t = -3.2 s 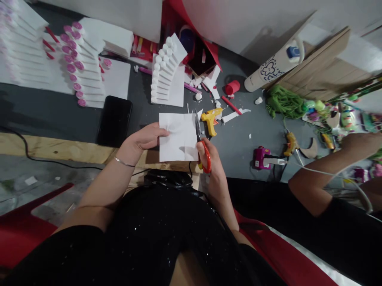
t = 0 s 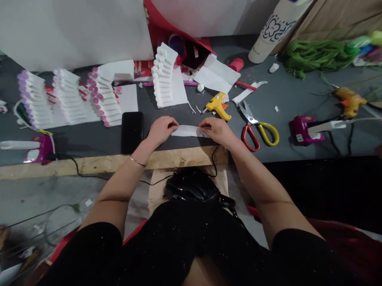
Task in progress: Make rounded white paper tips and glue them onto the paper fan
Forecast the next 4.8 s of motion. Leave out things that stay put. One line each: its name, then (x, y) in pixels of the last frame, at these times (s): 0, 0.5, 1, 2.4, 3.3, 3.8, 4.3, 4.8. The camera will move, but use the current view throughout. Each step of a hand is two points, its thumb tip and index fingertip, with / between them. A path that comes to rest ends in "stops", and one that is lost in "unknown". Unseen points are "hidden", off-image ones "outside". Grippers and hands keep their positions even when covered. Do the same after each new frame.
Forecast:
right hand: (200, 130)/(197, 130) (206, 126)/(201, 129) (209, 131)/(201, 130) (209, 127)/(206, 130) (207, 127)/(208, 130) (208, 129)/(206, 128) (208, 129)/(206, 134) (209, 128)/(207, 129)

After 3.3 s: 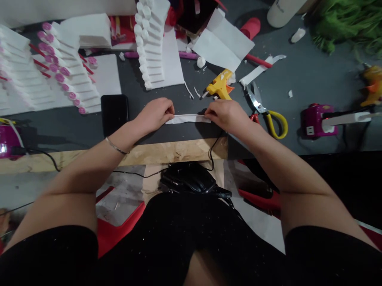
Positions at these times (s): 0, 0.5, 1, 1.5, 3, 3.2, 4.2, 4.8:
narrow white paper strip: (189, 118) (189, 120) (190, 120) (190, 120) (192, 122) (195, 112) (202, 78) (212, 79)
left hand: (172, 117)/(172, 118) (171, 118)/(173, 118) (171, 120)/(172, 124) (172, 118)/(173, 119) (177, 125)/(179, 126) (180, 120)/(183, 118) (192, 87)/(193, 97) (185, 84)/(190, 96)
right hand: (206, 116)/(206, 120) (206, 119)/(204, 118) (206, 119)/(204, 124) (208, 118)/(205, 119) (205, 120)/(203, 122) (208, 112)/(208, 112) (192, 79)/(191, 87) (213, 66)/(209, 83)

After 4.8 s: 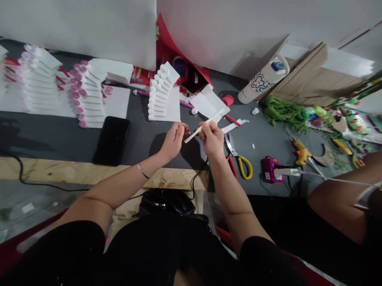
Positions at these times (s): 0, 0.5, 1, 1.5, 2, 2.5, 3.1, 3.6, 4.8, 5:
narrow white paper strip: (204, 127) (205, 125) (206, 126) (205, 129) (199, 127) (194, 131) (189, 135) (189, 129) stops
left hand: (185, 126)/(186, 134) (194, 136)/(189, 146) (197, 139)/(193, 143) (200, 145)/(194, 147) (194, 133)/(192, 134) (181, 121)/(183, 123) (178, 118)/(180, 122) (191, 130)/(187, 131) (189, 130)/(193, 126) (190, 132)/(193, 128)
right hand: (206, 120)/(201, 128) (204, 121)/(200, 130) (208, 120)/(203, 126) (208, 120)/(205, 129) (193, 124)/(196, 133) (190, 130)/(191, 134) (185, 140)/(187, 131) (187, 131)/(188, 135) stops

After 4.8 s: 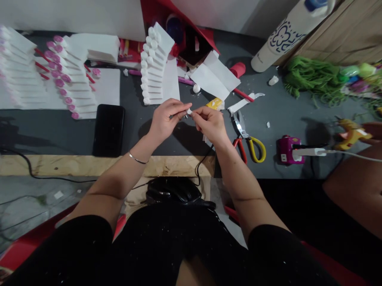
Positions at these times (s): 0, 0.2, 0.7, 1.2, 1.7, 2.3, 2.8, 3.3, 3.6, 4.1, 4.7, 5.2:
left hand: (187, 112)/(192, 107) (189, 113)/(192, 109) (189, 111)/(184, 110) (192, 113)/(187, 114) (185, 114)/(183, 115) (188, 116)/(185, 114) (189, 112)/(182, 116) (186, 115)/(189, 116) stops

